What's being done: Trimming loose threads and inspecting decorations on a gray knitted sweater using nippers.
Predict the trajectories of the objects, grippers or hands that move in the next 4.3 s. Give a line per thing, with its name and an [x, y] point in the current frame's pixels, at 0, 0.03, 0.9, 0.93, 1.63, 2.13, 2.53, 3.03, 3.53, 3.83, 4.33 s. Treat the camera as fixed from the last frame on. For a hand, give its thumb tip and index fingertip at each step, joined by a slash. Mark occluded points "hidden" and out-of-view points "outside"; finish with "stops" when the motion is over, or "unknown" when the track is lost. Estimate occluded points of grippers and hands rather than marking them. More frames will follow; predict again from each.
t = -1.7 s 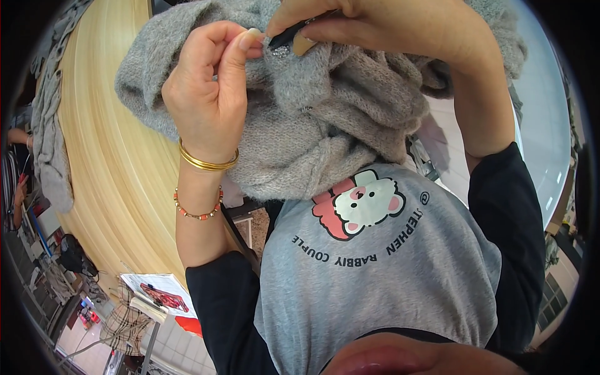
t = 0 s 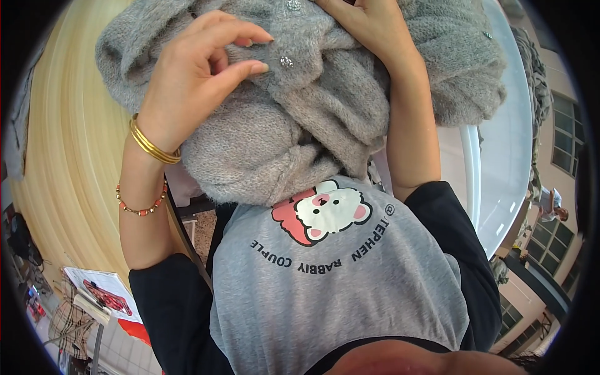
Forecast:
metal thread nippers: hidden hidden [367, 9] [366, 13] [305, 57] [331, 28] [320, 34] [303, 46] [298, 49] [302, 42] [288, 50]
gray knitted sweater with rhinestones: [286, 66] [285, 66] [293, 64] [291, 62] [264, 74] [269, 63] [265, 71] [262, 76] [257, 79] [264, 76] [258, 82]
left hand: [253, 66]/[262, 40] [256, 67]/[264, 41] [285, 67]/[277, 32] [284, 67]/[275, 32] [245, 34]/[247, 23] [242, 25]/[243, 12] [239, 29]/[236, 17] [244, 31]/[243, 21] [238, 32]/[241, 20] [246, 26]/[245, 19] [251, 29]/[252, 29]
right hand: outside outside outside outside [297, 66]/[282, 38] [313, 78]/[305, 23] [318, 68]/[302, 22] [319, 72]/[293, 24] [309, 71]/[295, 30] [291, 57]/[284, 20] [299, 56]/[292, 34]

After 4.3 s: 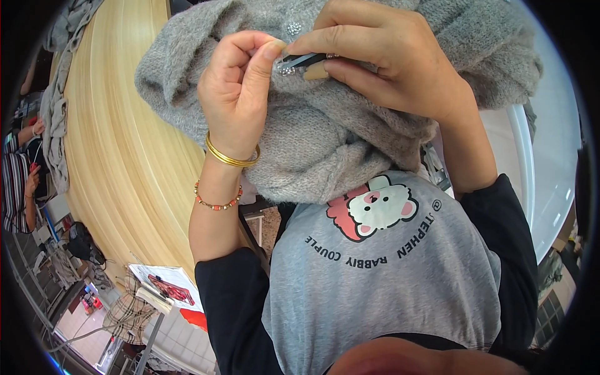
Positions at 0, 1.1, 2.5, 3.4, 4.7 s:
metal thread nippers: [309, 59] [321, 60] outside [355, 2] [278, 46]
gray knitted sweater with rhinestones: [291, 92] [270, 24] [305, 55] [277, 44] [258, 89]
left hand: [273, 43]/[274, 42] [274, 56]/[274, 54] [280, 46]/[279, 27] [217, 41]/[223, 30] [237, 42]/[230, 29]
right hand: [322, 62]/[306, 44] [322, 77]/[303, 56] outside/[305, 5] [312, 3]/[325, 1] [299, 71]/[253, 50]

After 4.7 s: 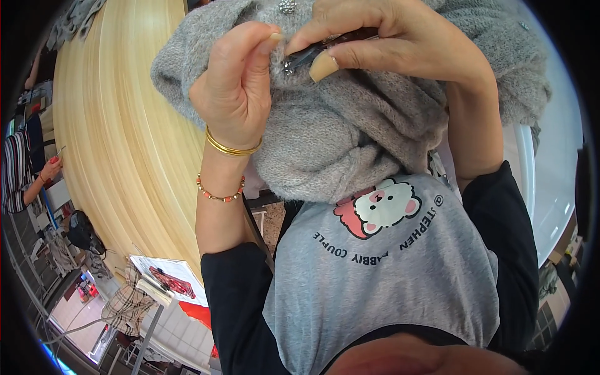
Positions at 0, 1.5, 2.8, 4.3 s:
metal thread nippers: [321, 49] [444, 159] [497, 104] hidden
gray knitted sweater with rhinestones: [295, 89] [153, 29] [70, 102] [70, 102]
gray knitted sweater with rhinestones: hidden [332, 166] [381, 140] [371, 108]
right hand: [337, 76]/[295, 49] [446, 196]/[413, 162] [513, 139]/[472, 104] [472, 14]/[472, 15]

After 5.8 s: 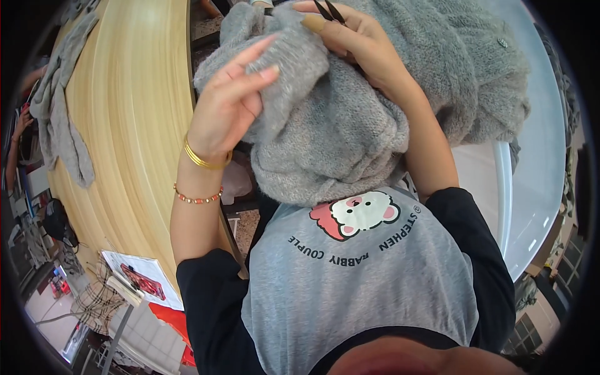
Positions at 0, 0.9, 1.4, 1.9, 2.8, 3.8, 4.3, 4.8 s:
metal thread nippers: [333, 14] [325, 121] [295, 163] [453, 127] [315, 39] [316, 42] stops
gray knitted sweater with rhinestones: [314, 112] [323, 97] [329, 125] [339, 108] [285, 111] [304, 118] [304, 118] [289, 116]
left hand: [268, 68]/[283, 41] [253, 30]/[252, 17] [337, 81]/[307, 55] [282, 24]/[299, 2] [226, 63]/[200, 33] [252, 79]/[254, 58] [253, 74]/[258, 62] [211, 67]/[220, 61]
right hand: [301, 12]/[285, 5] [340, 121]/[323, 90] [301, 143]/[285, 136] [424, 143]/[397, 99] [312, 60]/[282, 31] [293, 55]/[292, 59] [292, 54]/[290, 57] [291, 57]/[284, 52]

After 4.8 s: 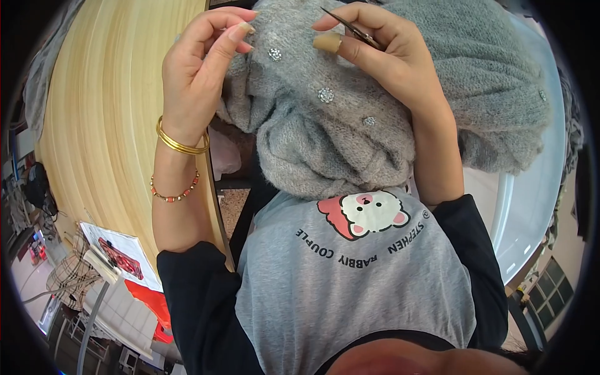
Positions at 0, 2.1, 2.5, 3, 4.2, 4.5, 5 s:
metal thread nippers: [356, 32] [306, 73] [297, 74] [313, 55] [350, 76] [339, 86] [343, 87]
gray knitted sweater with rhinestones: [314, 103] [314, 125] [308, 127] [321, 124] [332, 129] stops
left hand: [234, 32]/[246, 27] [256, 59]/[260, 56] [256, 57]/[259, 50] [251, 40]/[254, 35] [292, 65]/[302, 62] [294, 65]/[299, 63] [297, 67]/[302, 64]
right hand: [331, 40]/[322, 33] [315, 86]/[293, 54] [312, 89]/[292, 59] [319, 90]/[309, 60] [356, 79]/[343, 57] [343, 99]/[328, 72] [349, 102]/[342, 78]

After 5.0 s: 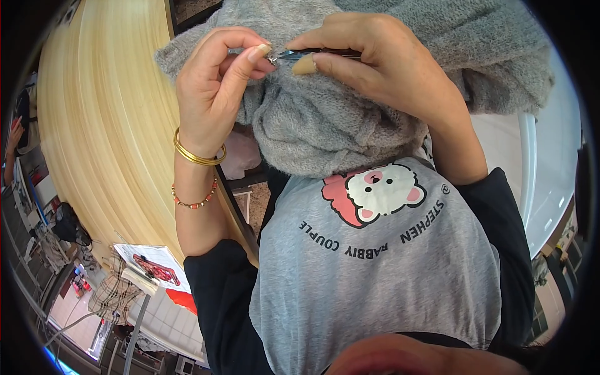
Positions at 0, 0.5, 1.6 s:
metal thread nippers: [305, 54] [345, 19] [367, 54]
gray knitted sweater with rhinestones: [309, 101] [315, 96] [338, 103]
left hand: [257, 50]/[263, 46] [227, 42]/[230, 21] [315, 63]/[322, 57]
right hand: [314, 67]/[303, 47] [325, 54]/[319, 39] [376, 59]/[358, 37]

